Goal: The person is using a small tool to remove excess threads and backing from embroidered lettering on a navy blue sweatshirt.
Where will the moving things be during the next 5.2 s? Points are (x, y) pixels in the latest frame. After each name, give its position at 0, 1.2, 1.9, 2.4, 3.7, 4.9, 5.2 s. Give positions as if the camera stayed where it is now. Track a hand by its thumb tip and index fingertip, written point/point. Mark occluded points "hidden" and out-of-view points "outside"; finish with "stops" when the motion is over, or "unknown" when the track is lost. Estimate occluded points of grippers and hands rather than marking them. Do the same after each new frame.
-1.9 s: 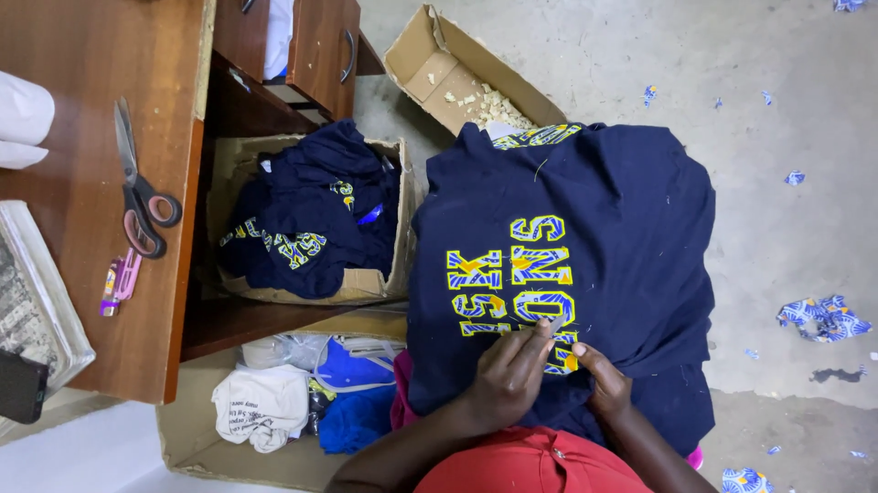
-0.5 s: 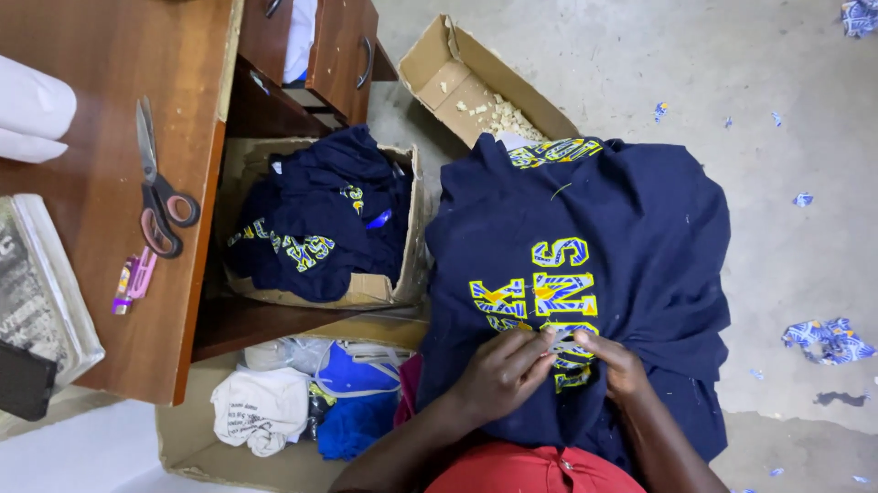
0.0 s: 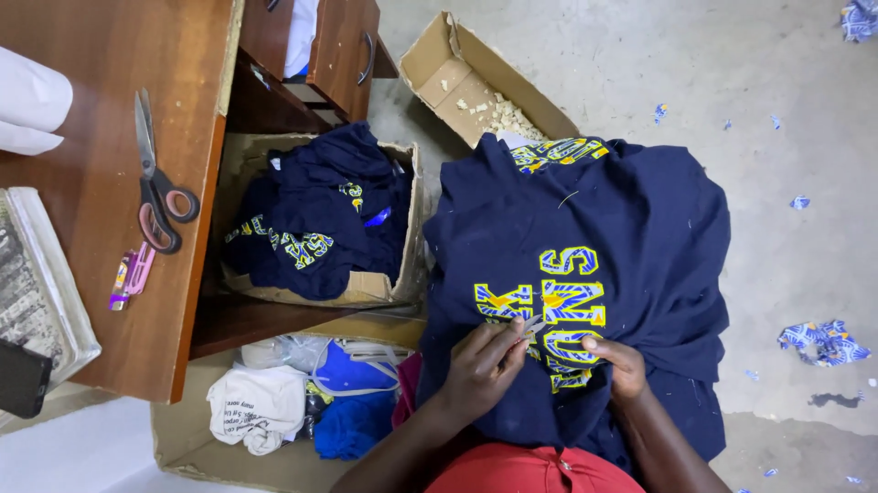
small metal thread snips: (530, 326) (542, 316) (527, 306) (535, 322) (518, 318) (541, 326) (546, 325)
left hand: (524, 340)/(520, 319) (533, 328)/(536, 312) (522, 319)/(517, 298) (535, 336)/(528, 316) (519, 336)/(508, 317) (539, 339)/(533, 317) (545, 338)/(539, 317)
right hand: (585, 341)/(560, 331) (577, 354)/(553, 343) (571, 367)/(548, 348) (574, 366)/(547, 350) (579, 371)/(556, 340) (575, 372)/(556, 343) (570, 374)/(558, 348)

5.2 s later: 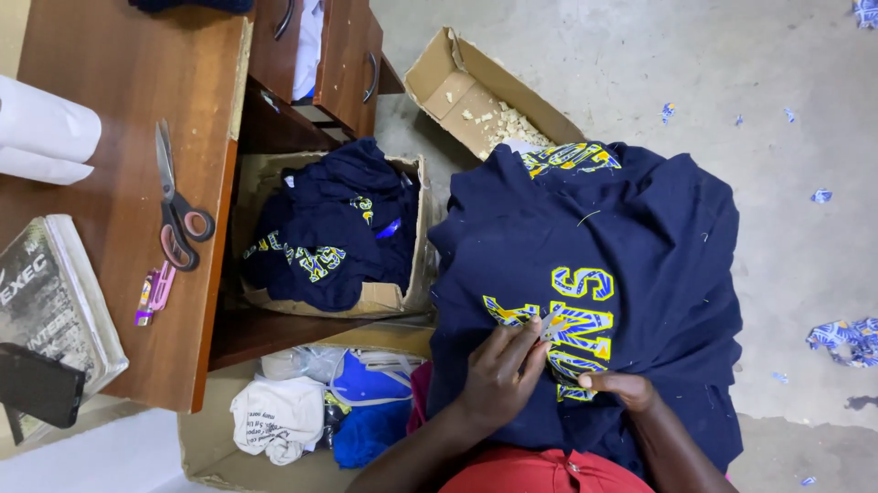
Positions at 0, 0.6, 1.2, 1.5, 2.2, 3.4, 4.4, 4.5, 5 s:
small metal thread snips: (545, 329) (541, 329) (552, 325) (557, 333) (558, 331) (587, 334) (599, 318) (600, 319) (588, 324)
left hand: (545, 341)/(537, 320) (542, 343)/(532, 323) (548, 339)/(542, 318) (545, 345)/(548, 326) (540, 347)/(550, 324) (581, 344)/(578, 319) (586, 336)/(587, 308) (587, 336)/(591, 307) (572, 329)/(588, 307)
right hand: (578, 378)/(566, 352) (572, 371)/(552, 346) (583, 358)/(554, 335) (580, 354)/(558, 338) (576, 354)/(558, 333) (584, 361)/(576, 343) (588, 372)/(580, 349) (581, 363)/(573, 345) (587, 377)/(574, 356)

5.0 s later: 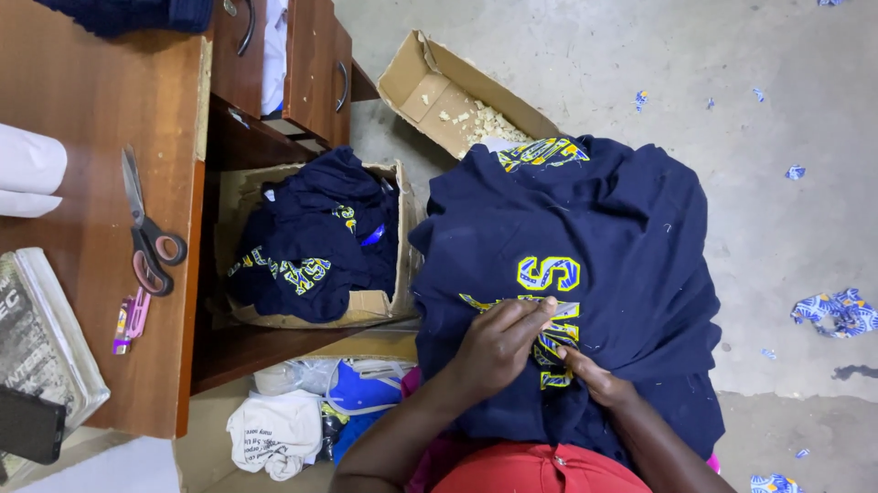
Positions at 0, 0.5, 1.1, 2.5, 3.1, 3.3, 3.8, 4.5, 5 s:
navy sweatshirt with ISK LIONS lettering: (556, 301) (557, 299) (561, 293) (559, 286) (554, 285) (558, 288) (561, 286) (563, 281) (550, 260)
small metal thread snips: (556, 316) (555, 320) (573, 335) (563, 330) (537, 286) (541, 286) (549, 284) (509, 263) (486, 316)
left hand: (542, 323)/(554, 301) (534, 324)/(556, 304) (557, 349)/(561, 327) (556, 339)/(566, 318) (529, 304)/(527, 278) (535, 302)/(533, 277) (543, 298)/(545, 281) (498, 279)/(497, 254) (481, 331)/(484, 322)
right hand: (572, 368)/(560, 347) (568, 357)/(557, 342) (605, 332)/(578, 338) (678, 256)/(668, 253) (573, 276)/(568, 278) (576, 275)/(576, 283) (579, 270)/(580, 286) (585, 254)/(594, 272) (648, 268)/(641, 274)

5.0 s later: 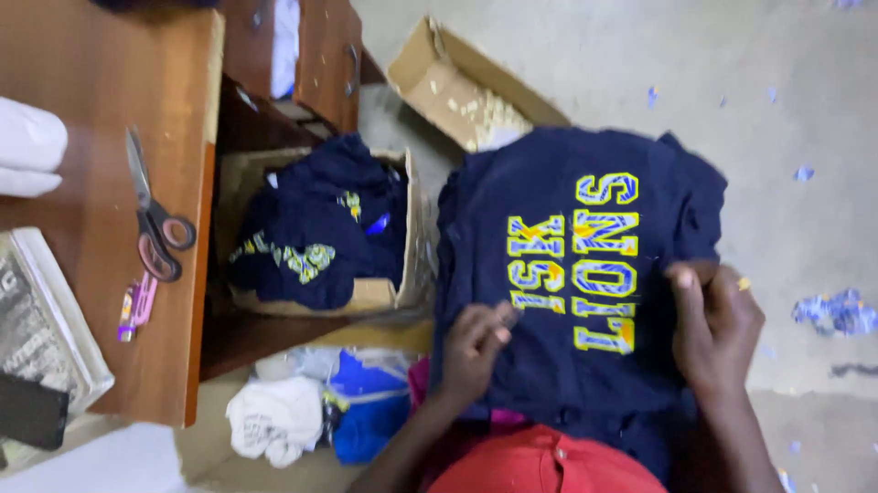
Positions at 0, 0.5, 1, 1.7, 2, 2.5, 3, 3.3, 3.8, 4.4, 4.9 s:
navy sweatshirt with ISK LIONS lettering: (579, 260) (581, 267) (583, 257) (589, 258) (589, 264) (595, 269) (587, 282) (585, 286) (592, 281) (589, 278) (592, 274)
small metal thread snips: (509, 315) (514, 375) (561, 393) (545, 339) (544, 335) (548, 334) (541, 327) (555, 336) (554, 339) (564, 335) (572, 374)
left hand: (504, 330)/(506, 320) (529, 378)/(540, 366) (579, 419)/(587, 365) (545, 357)/(542, 309) (540, 346)/(534, 326) (539, 343)/(539, 324) (536, 340)/(532, 315) (545, 345)/(543, 320) (542, 342)/(550, 327) (549, 347)/(557, 329) (576, 391)/(588, 355)
right hand: (685, 273)/(675, 278) (617, 420)/(573, 403) (589, 396)/(594, 363) (577, 372)/(584, 353) (589, 358)/(582, 349) (591, 372)/(581, 362) (565, 392)/(546, 318) (548, 388)/(549, 302) (581, 394)/(595, 334) (574, 391)/(585, 331) (733, 443)/(715, 455)

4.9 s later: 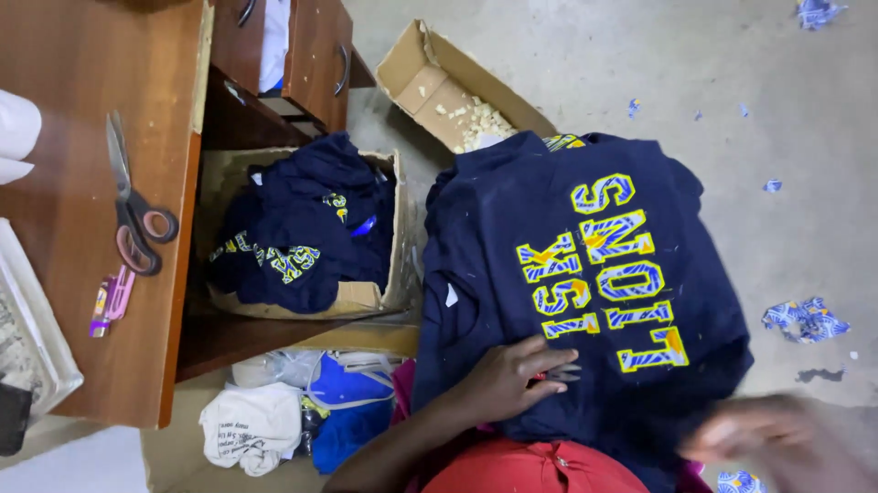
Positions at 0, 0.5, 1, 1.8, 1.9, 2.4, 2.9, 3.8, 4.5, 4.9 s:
navy sweatshirt with ISK LIONS lettering: (582, 274) (567, 282) (573, 285) (576, 289) (574, 290) (573, 293) (574, 286) (579, 285) (570, 283) (582, 281)
small metal thread snips: (560, 373) (533, 320) (535, 267) (562, 298) (562, 300) (562, 303) (565, 306) (571, 309) (576, 317) (585, 320)
left hand: (563, 389)/(576, 353) (535, 341)/(539, 292) (551, 276)/(546, 241) (552, 307)/(560, 296) (551, 306)/(562, 296) (555, 309)/(562, 293) (555, 320)/(562, 306) (563, 318)/(570, 300) (562, 327)/(573, 305) (567, 331)/(579, 306)
right hand: (713, 440)/(695, 453) (600, 294)/(577, 277) (579, 334)/(565, 315) (622, 310)/(602, 309) (626, 310)/(607, 311) (631, 307)/(614, 308) (617, 292)/(597, 301) (617, 293)/(595, 305) (610, 305)/(596, 284) (632, 298)/(614, 286)

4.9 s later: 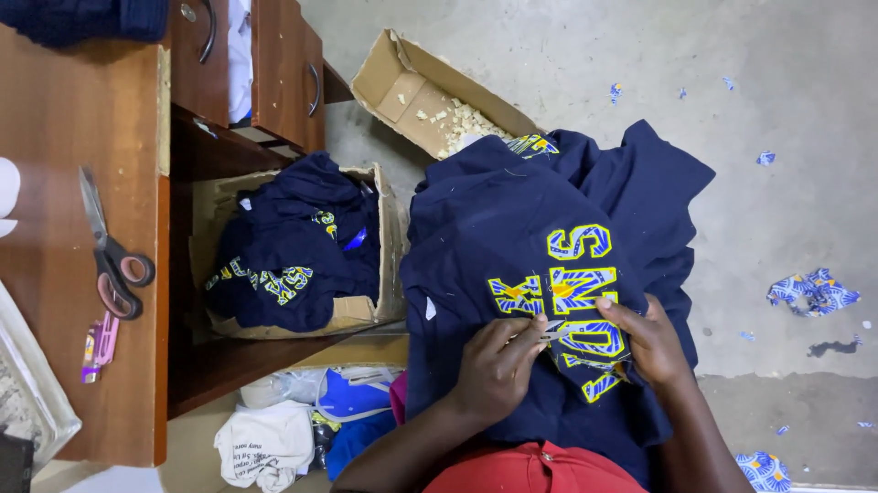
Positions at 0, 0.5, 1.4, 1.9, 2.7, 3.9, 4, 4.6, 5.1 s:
small metal thread snips: (551, 330) (550, 321) (546, 307) (540, 301) (541, 302) (535, 309) (527, 309) (542, 306) (547, 309)
left hand: (536, 342)/(543, 317) (535, 332)/(547, 313) (529, 313)/(542, 299) (526, 312)/(534, 287) (528, 313)/(536, 296) (519, 319)/(527, 303) (520, 320)/(516, 296) (531, 317)/(532, 289) (535, 319)/(538, 292)
right hand: (600, 302)/(586, 288) (590, 319)/(577, 298) (607, 332)/(592, 308) (588, 337)/(576, 300) (585, 342)/(575, 309) (585, 348)/(570, 312) (587, 346)/(575, 304) (570, 368)/(558, 326) (569, 371)/(557, 329)

